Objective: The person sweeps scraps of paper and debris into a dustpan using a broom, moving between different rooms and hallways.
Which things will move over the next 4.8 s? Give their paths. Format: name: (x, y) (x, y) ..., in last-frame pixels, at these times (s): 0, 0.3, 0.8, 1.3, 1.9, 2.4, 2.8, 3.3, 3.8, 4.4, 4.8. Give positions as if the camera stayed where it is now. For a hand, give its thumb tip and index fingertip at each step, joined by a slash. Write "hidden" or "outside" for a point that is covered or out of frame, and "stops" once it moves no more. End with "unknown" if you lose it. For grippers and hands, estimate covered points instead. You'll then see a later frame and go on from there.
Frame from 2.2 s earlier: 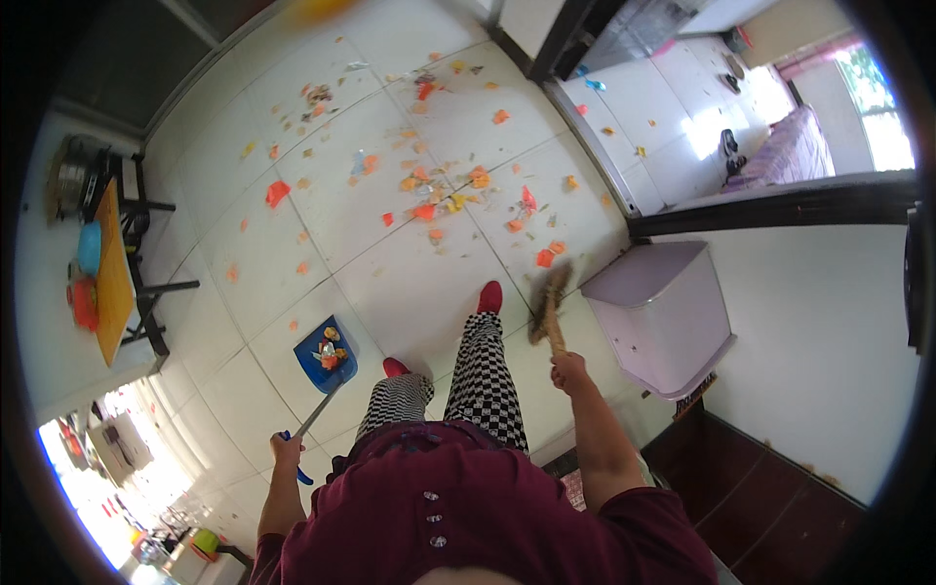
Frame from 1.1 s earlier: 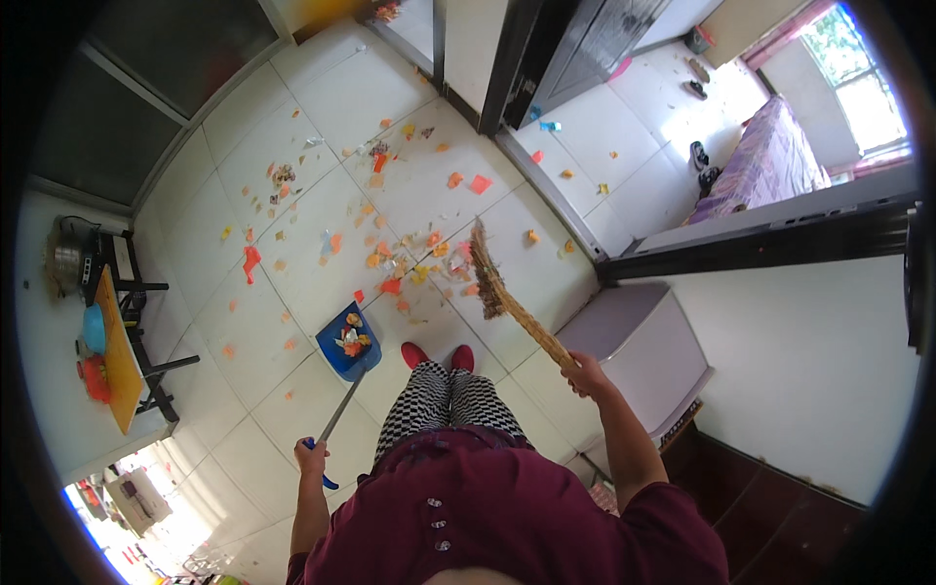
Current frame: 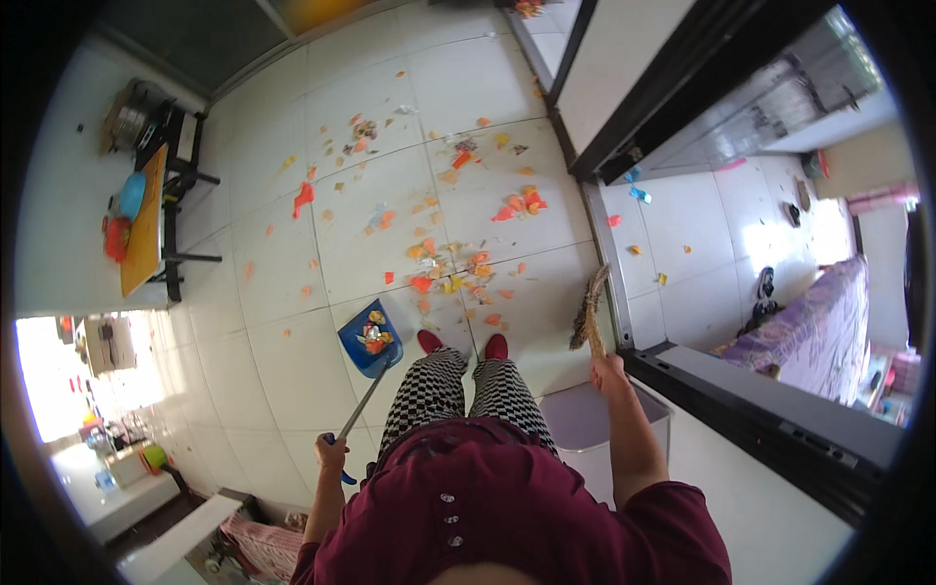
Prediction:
straw broom: (592, 319) (532, 240) (543, 343) (496, 162) (453, 317) (462, 223) (471, 258) (501, 214) (418, 285) (388, 236) (330, 284)
blue long-handled dustpan: (371, 342) (383, 359) (358, 356) (360, 348) (352, 380) (379, 395) (404, 389) (397, 403) (419, 425) (390, 411) (365, 401)
colorful paper scraps: (446, 263) (445, 267) (428, 260) (421, 248) (425, 236) (407, 233) (399, 175) (408, 161) (380, 152) (355, 166) (321, 162)
left hand: (342, 440)/(335, 439) (352, 447)/(344, 445) (337, 444)/(331, 443) (348, 446)/(341, 443) (408, 490)/(402, 494) (443, 491)/(438, 496) (458, 484)/(452, 488) (478, 493)/(470, 498) (494, 485)/(492, 491) (464, 476)/(461, 481) (439, 464)/(437, 471)
right hand: (591, 361)/(592, 362) (576, 316)/(577, 302) (553, 363)/(558, 367) (539, 238)/(544, 237) (547, 314)/(546, 308) (550, 226)/(537, 213) (568, 283)/(558, 264) (565, 206)/(558, 200) (503, 278)/(493, 274) (447, 224)/(442, 218) (395, 278)/(391, 271)

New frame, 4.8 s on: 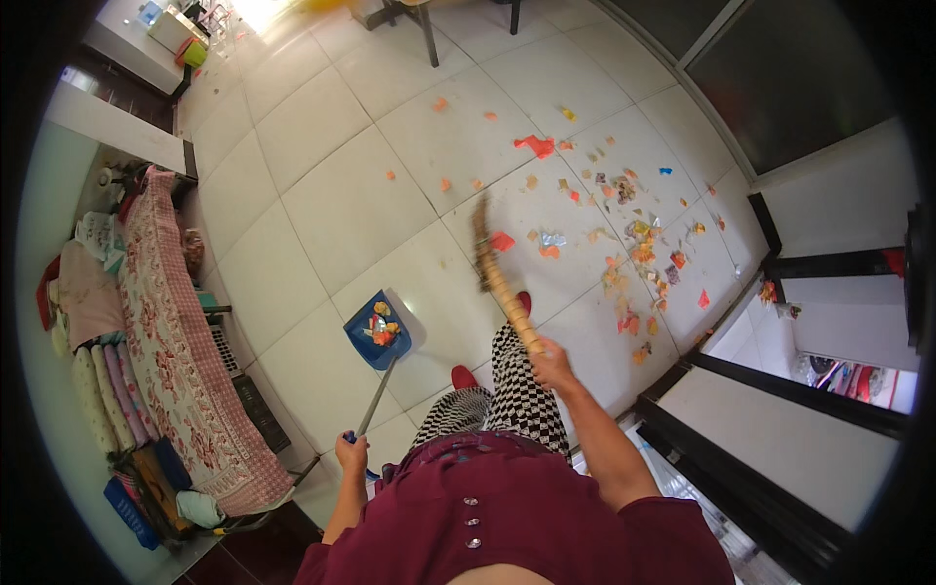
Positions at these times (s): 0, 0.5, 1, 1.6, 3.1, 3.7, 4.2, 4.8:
straw broom: (496, 275) (538, 240) (481, 190) (510, 163) (355, 157) (510, 131) (509, 177) (657, 185)
blue long-handled dustpan: (379, 333) (366, 310) (349, 301) (320, 260) (327, 246) (330, 238) (379, 177) (490, 136)
colorful paper scraps: (626, 234) (631, 204) (614, 177) (585, 159) (576, 130) (605, 167) (648, 169) (691, 177)
left hand: (362, 437)/(352, 434) (356, 422)/(346, 423) (347, 400)/(337, 403) (309, 361)/(303, 361) (298, 349)/(291, 349) (290, 328)/(284, 325) (313, 248)/(305, 245) (394, 173)/(387, 169)
right hand: (534, 354)/(534, 339) (590, 293)/(589, 287) (532, 246)/(536, 238) (525, 210)/(529, 208) (387, 183)/(392, 184) (513, 195)/(523, 187) (543, 216)/(543, 217) (645, 262)/(664, 253)

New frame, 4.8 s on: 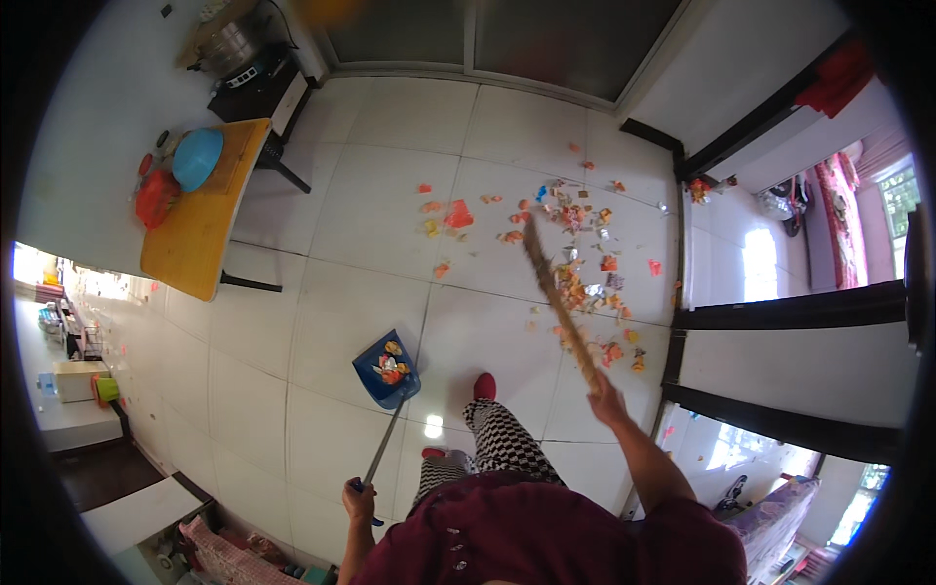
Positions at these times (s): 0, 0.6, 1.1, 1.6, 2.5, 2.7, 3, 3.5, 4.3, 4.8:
straw broom: (554, 297) (590, 310) (609, 341) (628, 390) (623, 416) (653, 400) (629, 456) (674, 322) (550, 334) (404, 382)
blue long-handled dustpan: (388, 373) (379, 381) (393, 393) (411, 395) (408, 414) (410, 414) (420, 406) (456, 405) (457, 471) (428, 468)
colorful paper scraps: (582, 263) (579, 247) (606, 215) (604, 236) (607, 233) (616, 237) (616, 237) (622, 220) (588, 217) (588, 217)
left hand: (366, 484)/(357, 478) (368, 495)/(357, 491) (378, 496)/(369, 491) (389, 505)/(378, 499) (391, 491)/(383, 487) (393, 491)/(386, 486) (407, 496)/(399, 494) (451, 503)/(442, 504) (502, 528)/(492, 527) (505, 524)/(498, 527)
right hand: (589, 392)/(600, 365) (643, 352)/(640, 340) (645, 422)/(650, 402) (666, 436)/(664, 423) (641, 479)/(645, 467) (648, 474)/(651, 467) (640, 468)/(643, 471) (692, 388)/(692, 387) (614, 382)/(612, 367) (485, 377)/(485, 374)

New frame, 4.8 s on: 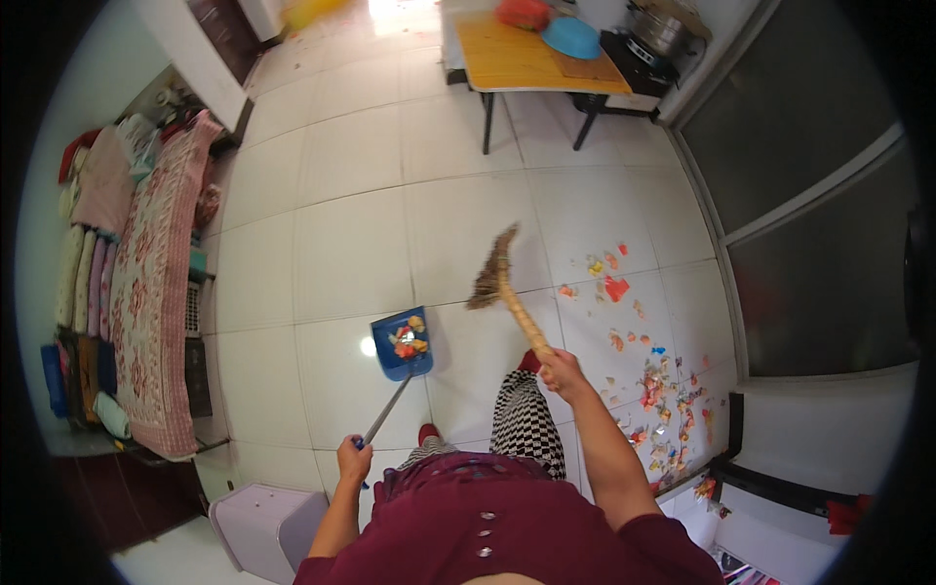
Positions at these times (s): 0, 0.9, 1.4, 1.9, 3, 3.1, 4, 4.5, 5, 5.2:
straw broom: (506, 290) (589, 253) (634, 281) (611, 198) (688, 218) (699, 234) (718, 253) (706, 275) (735, 349) (728, 336)
blue long-handled dustpan: (402, 347) (467, 239) (472, 221) (495, 222) (601, 224) (598, 222) (616, 210) (626, 210) (647, 230) (652, 235)
colorful paper scraps: (658, 388) (669, 360) (674, 375) (665, 412) (665, 412) (665, 412) (704, 369) (740, 334) (745, 370) (741, 375)
left hand: (368, 445)/(359, 439) (414, 324)/(405, 321) (412, 286)/(403, 282) (435, 272)/(426, 269) (557, 221)/(547, 216) (554, 220)/(545, 213) (578, 174)/(576, 168) (596, 168)/(592, 165) (610, 183)/(607, 181) (613, 187)/(609, 185)
right hand: (543, 358)/(542, 358) (615, 316)/(613, 315) (644, 325)/(643, 329) (633, 248)/(630, 250) (695, 248)/(694, 253) (705, 265)/(704, 271) (717, 283)/(716, 284) (707, 299)/(700, 307) (720, 366)/(718, 369) (707, 352)/(708, 360)

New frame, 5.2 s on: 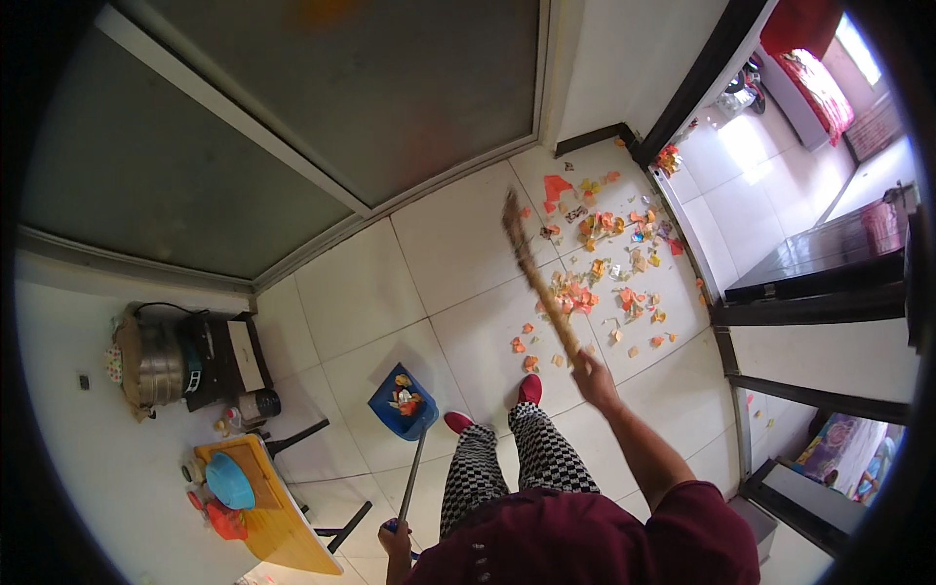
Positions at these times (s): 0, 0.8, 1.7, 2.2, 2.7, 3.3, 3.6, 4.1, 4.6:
straw broom: (537, 281) (568, 320) (629, 322) (650, 385) (646, 352) (609, 468) (661, 342) (672, 405) (670, 310)
blue long-handled dustpan: (404, 405) (425, 426) (455, 439) (485, 393) (511, 282) (524, 266) (535, 250) (537, 229) (547, 231)
colorful paper scraps: (603, 260) (625, 281) (624, 252) (621, 252) (621, 252) (621, 252) (632, 252) (645, 242) (633, 235)
left hand: (404, 522)/(404, 526) (428, 535)/(424, 534) (481, 544)/(477, 544) (479, 511)/(472, 510) (417, 375)/(411, 366) (409, 289)/(404, 278) (415, 276)/(408, 265) (413, 247)/(409, 239) (435, 232)/(430, 221)
right hand: (577, 371)/(583, 351) (597, 391)/(598, 377) (669, 386)/(666, 372) (694, 408)/(689, 404) (634, 490)/(638, 490) (578, 469)/(578, 471) (613, 393)/(612, 389) (630, 430)/(636, 429) (636, 394)/(646, 387)

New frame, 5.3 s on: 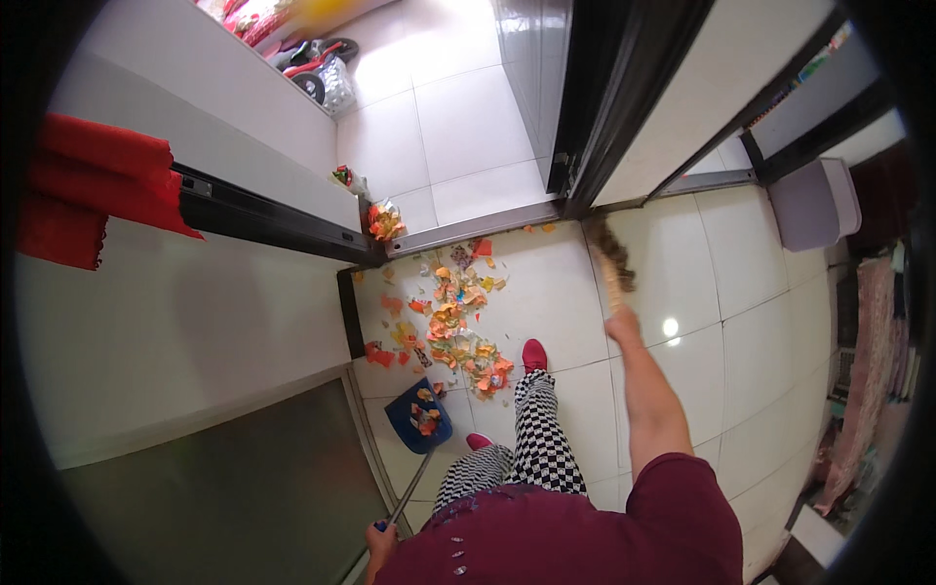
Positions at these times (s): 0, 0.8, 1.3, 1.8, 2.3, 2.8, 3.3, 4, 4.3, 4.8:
straw broom: (611, 271) (535, 309) (460, 284) (427, 273) (478, 298) (393, 272) (519, 351) (417, 327) (500, 407) (420, 377)
blue long-handled dustpan: (420, 420) (394, 426) (375, 443) (422, 462) (542, 438) (614, 406) (612, 416) (630, 399) (616, 413) (600, 455)
colorful paper scraps: (450, 314) (450, 314) (450, 314) (423, 344) (420, 359) (409, 363) (419, 371) (371, 341) (365, 347) (369, 374)
left hand: (393, 525)/(387, 526) (403, 533)/(398, 531) (421, 530)/(418, 531) (526, 518)/(525, 521) (657, 431)/(658, 433) (712, 373)/(715, 374) (718, 353)/(720, 353) (718, 339)/(721, 341) (713, 352)/(716, 354) (696, 398)/(699, 400)
right hand: (610, 318)/(614, 313) (552, 354)/(554, 351) (537, 304)/(530, 288) (500, 239)/(494, 232) (509, 206)/(508, 210) (431, 208)/(423, 214) (517, 275)/(509, 283) (456, 255)/(448, 258) (502, 344)/(498, 343) (424, 322)/(431, 312)

